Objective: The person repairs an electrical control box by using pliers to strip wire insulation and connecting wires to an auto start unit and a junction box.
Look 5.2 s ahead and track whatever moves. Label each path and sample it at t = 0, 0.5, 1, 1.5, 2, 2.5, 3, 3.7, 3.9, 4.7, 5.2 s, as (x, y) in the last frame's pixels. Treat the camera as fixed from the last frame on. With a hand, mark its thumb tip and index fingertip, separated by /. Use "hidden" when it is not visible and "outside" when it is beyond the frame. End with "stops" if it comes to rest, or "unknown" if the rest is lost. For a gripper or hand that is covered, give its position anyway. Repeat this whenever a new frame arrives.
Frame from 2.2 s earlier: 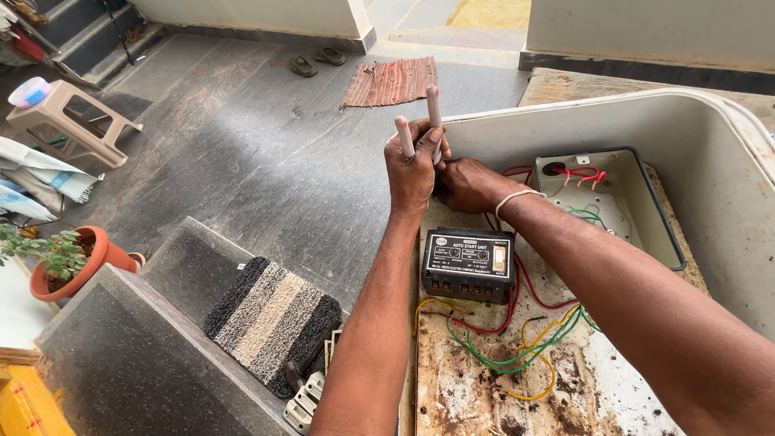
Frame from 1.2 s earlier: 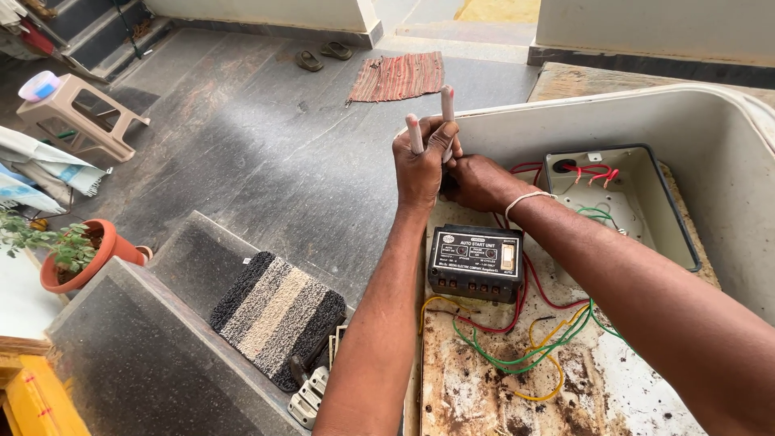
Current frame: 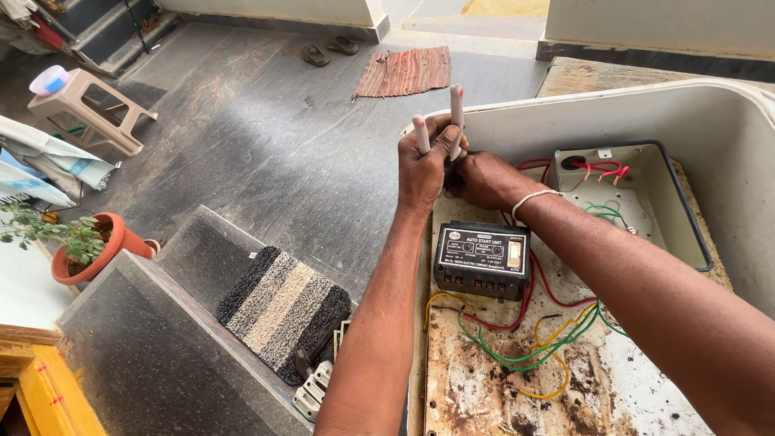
pliers with pale pink handles: (442, 140) (441, 140) (441, 139) (439, 140) (436, 139) (437, 139) (444, 145) (450, 133) (470, 150) (550, 169) (560, 192)
left hand: (457, 125)/(463, 124) (454, 125)/(458, 115) (454, 122)/(461, 119) (465, 123)/(461, 122) (460, 120)/(457, 119) (461, 121)/(460, 122) (469, 128)/(467, 127) (456, 117)/(458, 102) (483, 129)/(488, 98) (519, 248)/(513, 192) (498, 269)/(510, 187)
right hand: (449, 189)/(454, 181) (449, 191)/(455, 181) (452, 187)/(458, 184) (449, 188)/(458, 183) (450, 188)/(457, 186) (456, 188)/(462, 188) (454, 190)/(457, 187) (451, 144)/(453, 101) (460, 129)/(455, 110) (527, 129)/(517, 135) (534, 130)/(532, 130)

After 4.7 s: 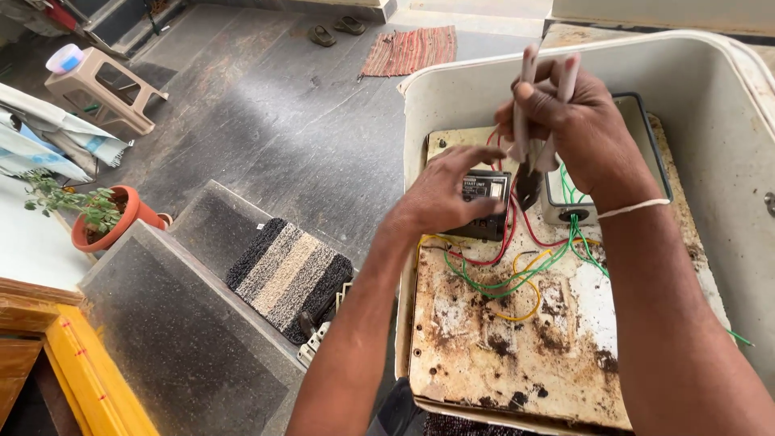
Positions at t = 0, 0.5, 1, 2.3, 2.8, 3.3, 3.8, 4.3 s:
pliers with pale pink handles: (536, 133) (550, 160) (582, 124) (636, 95) (645, 114) (626, 113) (485, 61) (443, 100)
left hand: (509, 214)/(506, 162) (491, 236)/(503, 158) (511, 226)/(500, 153) (516, 140)/(518, 122) (515, 141)/(516, 128) (512, 129)/(513, 125) (443, 113)/(450, 90) (440, 127)/(443, 111)
right hand: (515, 94)/(506, 101) (525, 99)/(525, 101) (583, 39)/(570, 59) (608, 35)/(599, 69) (649, 38)/(623, 58) (635, 44)/(609, 61) (504, 1)/outside (448, 76)/(438, 32)

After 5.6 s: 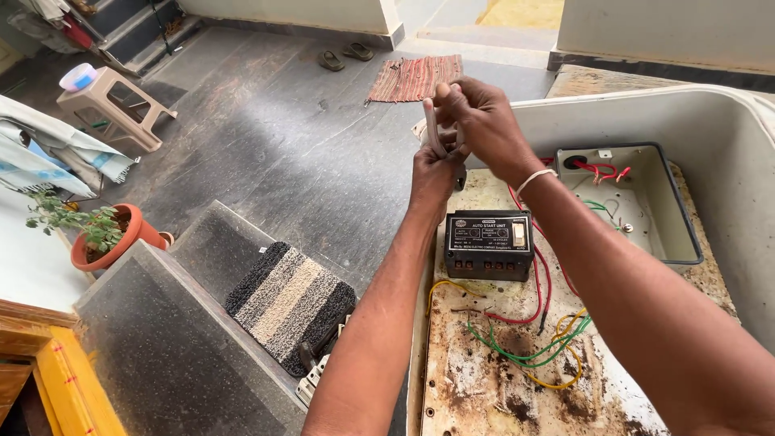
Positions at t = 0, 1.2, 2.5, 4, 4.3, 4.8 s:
left hand: (468, 143)/(469, 138) (480, 149)/(465, 133) (481, 150)/(460, 130) (483, 162)/(454, 162) (479, 157)/(456, 155) (469, 153)/(447, 136)
right hand: (435, 93)/(435, 101) (441, 127)/(445, 86) (446, 133)/(431, 70) (445, 100)/(420, 103) (427, 112)/(427, 109) (434, 142)/(461, 81)

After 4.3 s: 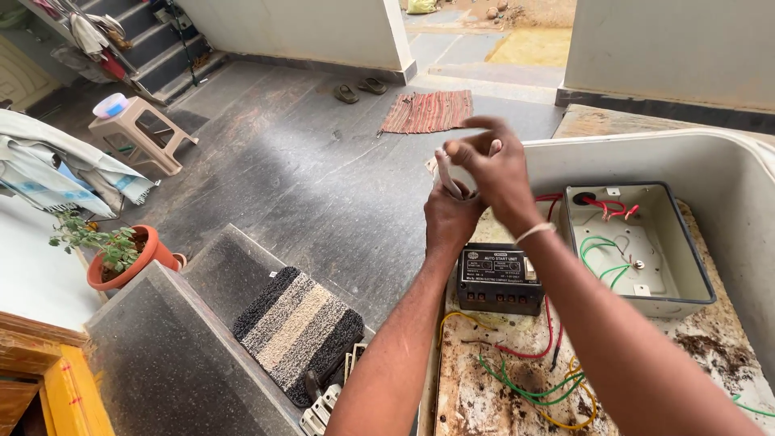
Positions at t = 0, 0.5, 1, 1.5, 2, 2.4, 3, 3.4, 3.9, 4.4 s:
pliers with pale pink handles: (463, 184) (471, 168) (463, 189) (466, 181) (465, 189) (457, 185) (463, 190) (457, 187) (465, 186) (461, 181)
left hand: (492, 188)/(470, 185) (483, 184)/(461, 167) (491, 197)/(471, 189) (488, 189)/(472, 176) (497, 196)/(472, 180) (485, 191)/(474, 184) (492, 187)/(466, 171) (488, 193)/(471, 184) (493, 195)/(471, 177) (479, 180)/(469, 182)
right hand: (444, 146)/(443, 143) (450, 173)/(475, 117) (462, 153)/(435, 151) (440, 158)/(501, 112) (466, 160)/(444, 140) (423, 172)/(481, 133) (461, 170)/(443, 149) (430, 168)/(485, 133) (462, 153)/(444, 145) (420, 167)/(486, 114)

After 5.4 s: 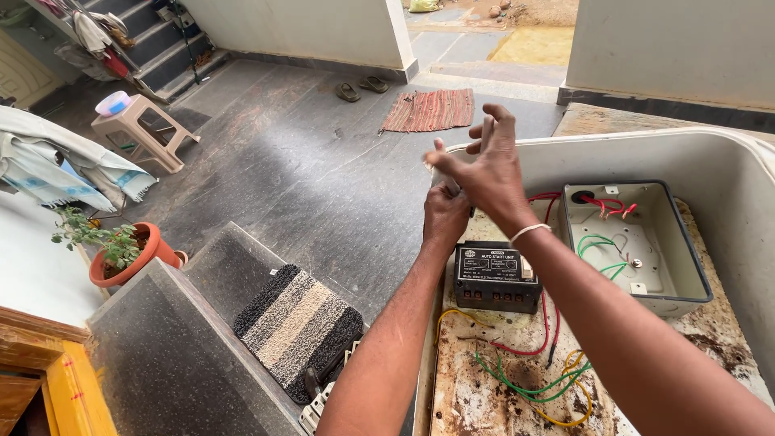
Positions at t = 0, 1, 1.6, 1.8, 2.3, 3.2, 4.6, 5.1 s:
pliers with pale pink handles: (461, 177) (460, 178) (463, 167) (462, 175) (490, 157) (721, 131) (704, 242) (706, 319)
left hand: (480, 183)/(477, 199) (478, 180)/(478, 180) (486, 192)/(475, 170) (490, 194)/(474, 174) (510, 175)/(496, 150) (727, 171)/(708, 114) (720, 281)/(709, 205) (724, 360)/(708, 273)
right hand: (432, 150)/(479, 115) (421, 156)/(475, 119) (460, 164)/(463, 102) (461, 155)/(446, 118) (510, 124)/(477, 87) outside/(762, 49) outside/(731, 127) outside/(710, 223)

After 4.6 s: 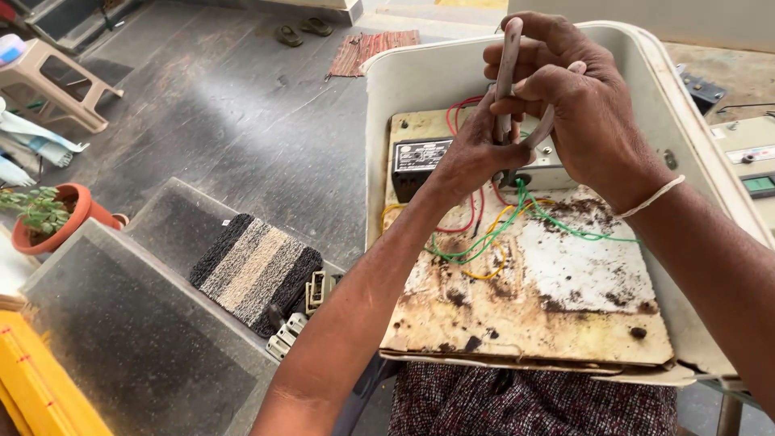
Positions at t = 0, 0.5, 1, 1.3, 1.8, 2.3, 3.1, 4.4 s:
pliers with pale pink handles: (516, 121) (510, 173) (612, 237) (636, 266) (647, 276) (652, 277) (660, 282) (661, 294)
left hand: (534, 154)/(529, 98) (532, 208)/(524, 148) (631, 271)/(622, 208) (653, 289)/(659, 234) (656, 293)/(656, 232) (650, 298)/(651, 256) (649, 299)/(647, 235) (691, 323)/(662, 259)
right hand: (539, 82)/(513, 20) (530, 154)/(491, 89) (662, 230)/(611, 156) (698, 261)/(638, 184) (717, 266)/(657, 191) (725, 261)/(648, 208) (731, 272)/(641, 238) (721, 279)/(662, 205)

